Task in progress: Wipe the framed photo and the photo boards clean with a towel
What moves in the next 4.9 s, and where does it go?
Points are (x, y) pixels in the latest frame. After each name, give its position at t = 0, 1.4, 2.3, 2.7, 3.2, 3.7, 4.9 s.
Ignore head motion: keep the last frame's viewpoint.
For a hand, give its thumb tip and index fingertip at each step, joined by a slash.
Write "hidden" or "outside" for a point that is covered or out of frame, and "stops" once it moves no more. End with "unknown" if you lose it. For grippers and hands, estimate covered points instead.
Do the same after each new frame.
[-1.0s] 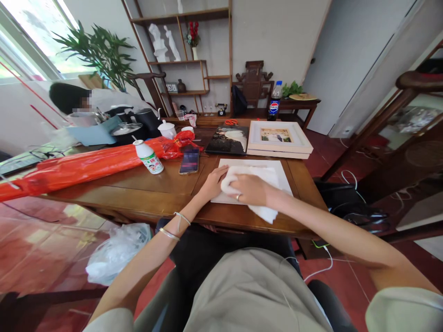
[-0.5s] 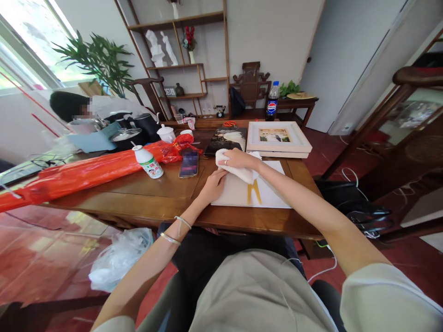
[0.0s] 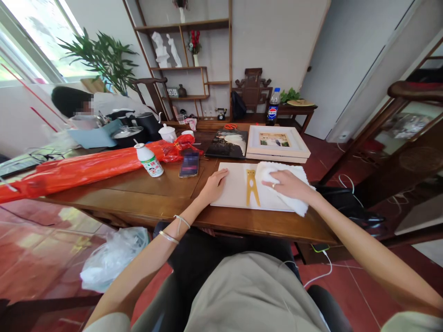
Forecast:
white towel: (282, 184) (281, 179) (283, 182) (274, 182) (271, 189) (268, 204) (244, 166)
right hand: (265, 182)/(276, 188) (268, 177)/(280, 179) (271, 172)/(273, 175) (256, 182)/(264, 185) (255, 192)/(264, 194) (256, 216)/(261, 221) (230, 163)/(234, 163)

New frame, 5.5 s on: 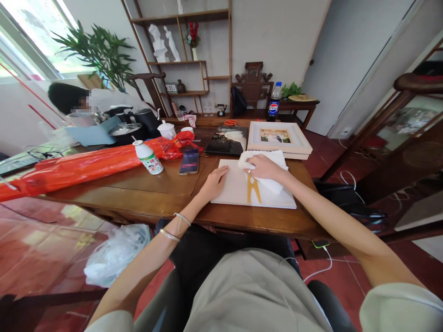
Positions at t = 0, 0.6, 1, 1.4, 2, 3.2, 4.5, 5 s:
white towel: (264, 169) (256, 181) (248, 208) (262, 177) (270, 199) (289, 179) (292, 202) (284, 178)
right hand: (248, 170)/(250, 172) (240, 188)/(239, 186) (228, 223)/(226, 218) (250, 181)/(247, 177) (262, 210)/(259, 212) (279, 185)/(284, 185) (267, 212)/(276, 213) (271, 187)/(274, 189)

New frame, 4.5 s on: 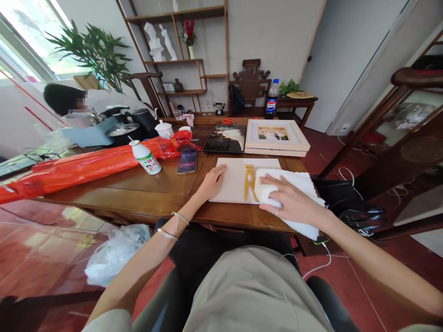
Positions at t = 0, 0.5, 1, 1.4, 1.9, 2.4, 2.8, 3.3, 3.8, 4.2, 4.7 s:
white towel: (289, 198) (281, 175) (287, 181) (265, 166) (275, 165) (255, 162) (237, 161) (251, 171) (250, 166) (250, 192) (249, 169)
right hand: (264, 208)/(273, 209) (269, 184)/(272, 186) (276, 188)/(283, 190) (251, 161)/(253, 162) (261, 156)/(264, 159) (241, 152)/(243, 157) (222, 154)/(226, 157) (250, 189)/(237, 184) (241, 174)/(233, 169) (240, 208)/(230, 204) (237, 180)/(231, 178)

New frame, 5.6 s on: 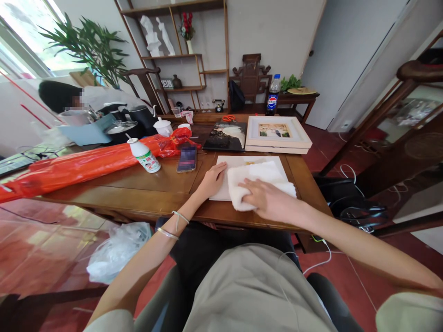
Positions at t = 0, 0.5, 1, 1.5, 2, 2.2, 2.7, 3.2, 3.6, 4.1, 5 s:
white towel: (260, 185) (269, 170) (281, 193) (287, 181) (287, 176) (282, 167) (293, 200) (268, 163) (251, 160) (287, 164) (253, 161)
right hand: (257, 201)/(247, 203) (264, 180)/(255, 178) (289, 204)/(288, 208) (286, 191)/(277, 192) (283, 183)/(276, 182) (277, 173)/(270, 173) (298, 212)/(285, 214) (260, 160)/(257, 162) (241, 158)/(240, 159) (276, 159)/(273, 160) (241, 165)/(238, 165)

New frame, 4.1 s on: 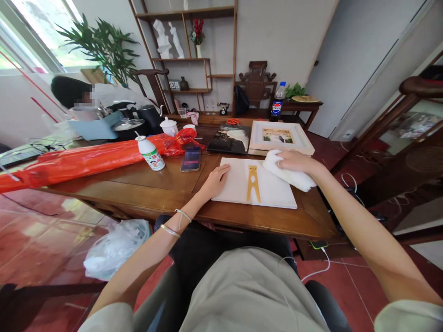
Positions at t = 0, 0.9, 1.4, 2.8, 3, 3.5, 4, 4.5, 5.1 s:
white towel: (289, 170) (256, 165) (255, 181) (282, 196) (265, 169) (262, 199) (287, 183) (289, 183) (297, 206)
white photo board with couple close-up and yellow stand: (253, 182) (253, 182) (253, 182) (253, 182) (253, 182) (253, 182) (253, 182) (253, 174) (261, 151)
left hand: (227, 174)/(232, 168) (226, 174)/(234, 168) (226, 175)/(234, 169) (227, 174)/(232, 169) (222, 168)/(228, 165) (217, 166)/(217, 163) (219, 168)/(219, 165) (209, 148)/(212, 143) (239, 180)/(235, 173)
right hand: (279, 164)/(275, 165) (244, 168)/(241, 168) (251, 194)/(243, 194) (285, 201)/(268, 197) (256, 176)/(246, 171) (272, 210)/(260, 217) (274, 212)/(277, 204) (285, 201)/(280, 200) (290, 177)/(296, 174)

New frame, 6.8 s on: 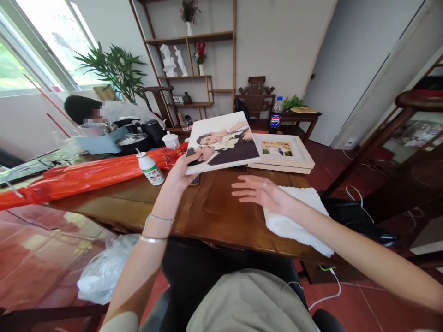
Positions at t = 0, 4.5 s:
left hand: (201, 153)/(202, 149) (158, 213)/(158, 212)

